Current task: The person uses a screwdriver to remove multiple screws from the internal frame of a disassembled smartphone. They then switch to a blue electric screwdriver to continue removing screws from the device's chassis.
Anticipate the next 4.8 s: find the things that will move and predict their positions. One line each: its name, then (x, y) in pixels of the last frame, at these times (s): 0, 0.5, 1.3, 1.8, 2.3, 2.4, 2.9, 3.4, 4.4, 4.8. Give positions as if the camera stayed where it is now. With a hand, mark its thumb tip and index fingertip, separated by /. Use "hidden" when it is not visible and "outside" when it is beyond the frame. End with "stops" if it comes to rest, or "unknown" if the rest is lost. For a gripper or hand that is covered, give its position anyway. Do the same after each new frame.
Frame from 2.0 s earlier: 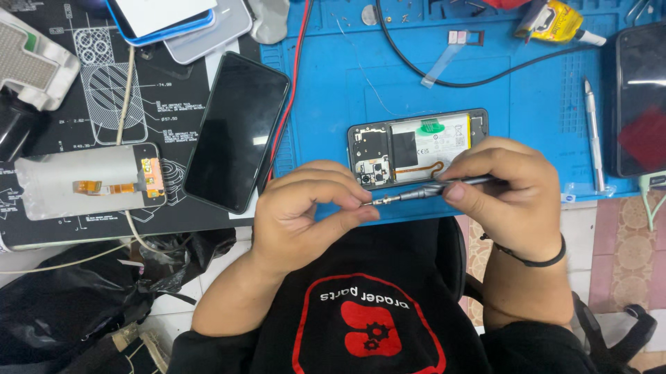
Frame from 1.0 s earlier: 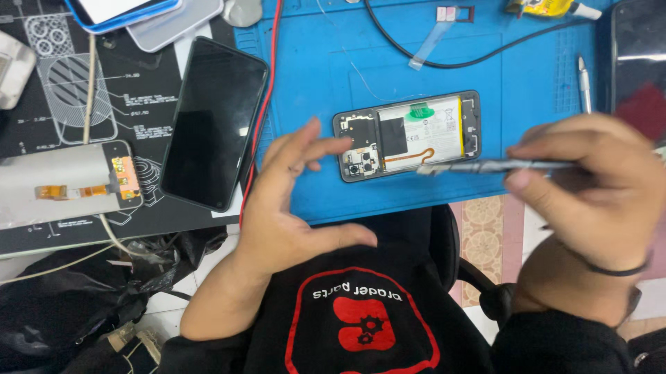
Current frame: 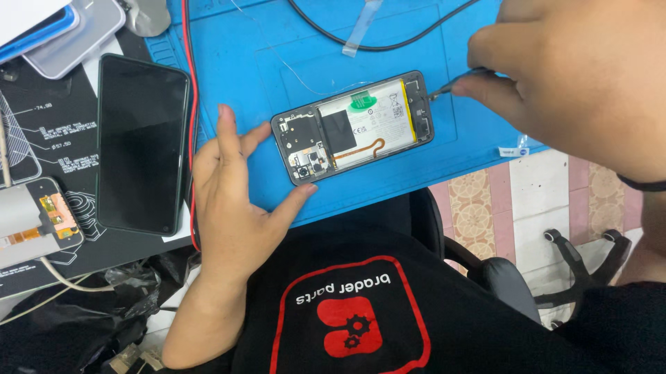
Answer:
gray metal precision screwdriver: (466, 79) (467, 77) (444, 90) (477, 80) (416, 152) (413, 155) (398, 170) (381, 175) (471, 139) (484, 123)
left hand: (311, 185)/(217, 104) (312, 187)/(228, 104) (306, 190)/(224, 108) (310, 190)/(254, 120) (343, 188)/(332, 166) (340, 192)/(331, 173) (333, 203)/(318, 183) (297, 211)/(289, 197) (325, 207)/(240, 111) (310, 185)/(234, 99)
right hand: (470, 94)/(500, 74) (463, 82)/(494, 62) (449, 88)/(493, 69) (463, 105)/(495, 75) (423, 153)/(436, 141) (420, 158)/(433, 148) (409, 167)/(416, 159) (394, 167)/(396, 166) (471, 153)/(490, 128) (498, 131)/(502, 115)

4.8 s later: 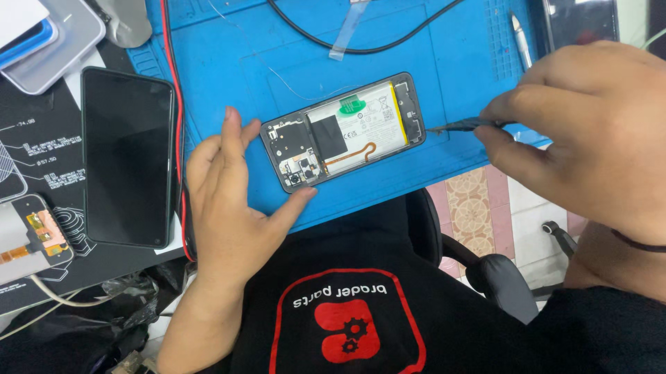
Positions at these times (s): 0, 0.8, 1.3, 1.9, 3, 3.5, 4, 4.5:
gray metal precision screwdriver: (479, 125) (455, 136) (466, 132) (454, 139) (408, 167) (391, 179) (486, 102) (443, 59)
left hand: (307, 192)/(226, 110) (306, 192)/(237, 116) (308, 191)/(245, 116) (390, 155)/(407, 40) (332, 194)/(324, 182) (311, 201)/(311, 191) (326, 205)/(221, 101) (312, 188)/(229, 101)
right hand: (494, 132)/(497, 117) (470, 146)/(478, 106) (469, 156)/(504, 135) (464, 161)/(497, 141) (428, 157)/(434, 161) (404, 178)/(413, 173) (475, 124)/(506, 99) (449, 65)/(461, 47)

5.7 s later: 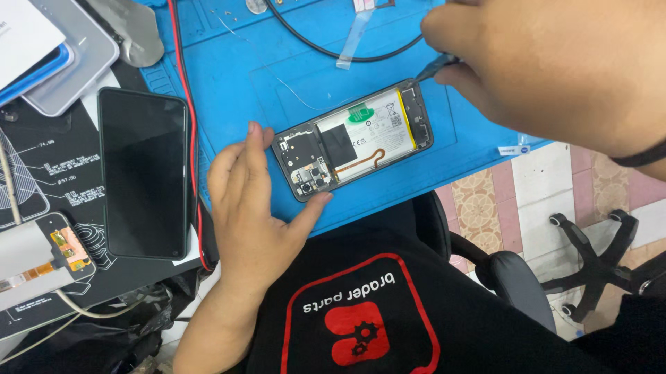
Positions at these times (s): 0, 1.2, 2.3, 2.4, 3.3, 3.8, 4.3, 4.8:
gray metal precision screwdriver: (439, 64) (435, 163) (415, 173) (413, 173) (485, 59) (470, 58) (465, 52) (433, 75)
left hand: (324, 196)/(250, 122) (366, 209)/(360, 177) (336, 203)/(324, 193) (337, 203)/(326, 192) (326, 199)/(260, 116) (326, 198)/(267, 121) (323, 197)/(266, 121) (320, 199)/(259, 124)
right hand: (433, 86)/(472, 49) (446, 180)/(467, 140) (425, 182)/(438, 163) (426, 182)/(440, 163) (484, 57)/(503, 32) (472, 63)/(491, 39) (462, 62)/(510, 39) (446, 77)/(494, 49)

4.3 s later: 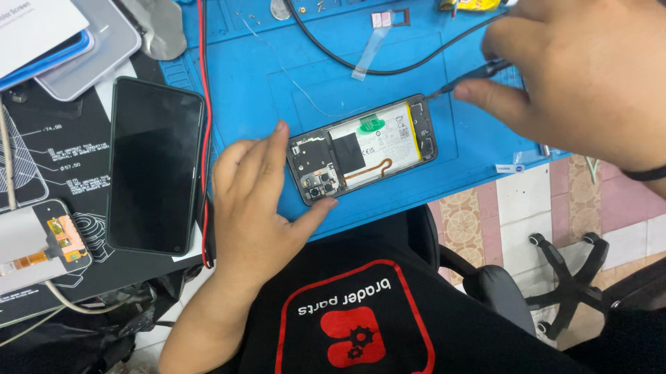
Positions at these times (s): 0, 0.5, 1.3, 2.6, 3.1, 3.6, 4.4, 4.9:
gray metal precision screwdriver: (473, 75) (444, 94) (448, 170) (418, 181) (418, 184) (419, 192) (497, 129) (475, 128)
left hand: (328, 202)/(281, 125) (325, 204)/(274, 127) (375, 214)/(371, 186) (356, 223)/(348, 194) (350, 220)/(342, 205) (346, 223)/(336, 211) (323, 203)/(258, 113) (323, 203)/(271, 119)
right hand: (470, 84)/(515, 67) (456, 97)/(502, 74) (466, 188)/(483, 151) (433, 183)/(440, 169) (431, 188)/(440, 172) (431, 196)/(445, 173) (521, 139)/(528, 118) (491, 136)/(496, 119)

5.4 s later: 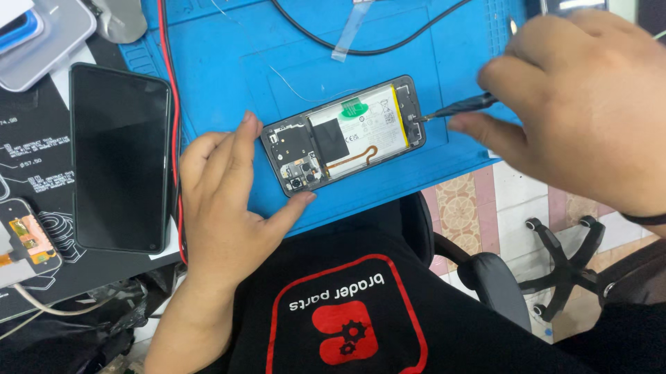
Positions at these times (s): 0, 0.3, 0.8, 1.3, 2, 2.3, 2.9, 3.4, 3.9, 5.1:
gray metal precision screwdriver: (470, 105) (437, 116) (437, 116) (473, 151) (399, 183) (386, 190) (396, 159) (422, 65) (482, 126) (481, 144)
left hand: (306, 197)/(248, 113) (305, 198)/(249, 116) (303, 199)/(248, 119) (347, 207)/(331, 177) (304, 217)/(301, 195) (309, 227)/(297, 211) (309, 202)/(207, 116) (308, 198)/(204, 115) (306, 197)/(206, 118) (300, 199)/(216, 126)
right hand: (472, 123)/(516, 99) (457, 127)/(500, 107) (459, 130)/(501, 107) (476, 168)/(497, 133) (420, 187)/(427, 172) (411, 186)/(411, 178) (425, 173)/(414, 137) (422, 91)/(430, 52) (499, 145)/(508, 118) (495, 154)/(501, 128)

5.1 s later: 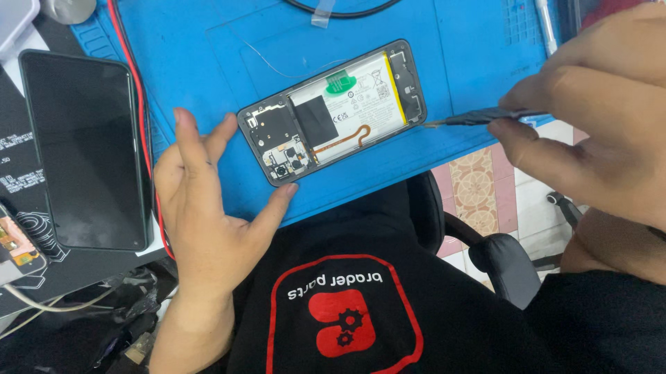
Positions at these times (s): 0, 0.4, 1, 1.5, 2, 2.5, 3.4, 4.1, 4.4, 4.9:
gray metal precision screwdriver: (489, 116) (468, 121) (434, 122) (442, 124) (448, 119) (455, 121) (426, 205) (403, 209) (401, 209) (300, 126)
left hand: (289, 186)/(179, 111) (289, 185)/(179, 111) (294, 192)/(195, 107) (297, 184)/(205, 102) (297, 183)/(194, 100) (300, 185)/(200, 98) (329, 226)/(321, 207) (315, 248)/(306, 231) (323, 255)/(265, 168) (305, 180)/(171, 91)
right hand: (506, 128)/(513, 97) (496, 133)/(498, 106) (463, 148)/(461, 111) (462, 143)/(469, 101) (454, 151)/(496, 112) (480, 146)/(508, 124) (433, 224)/(464, 207) (416, 219)/(436, 192) (416, 219)/(440, 186) (323, 134)/(321, 113)

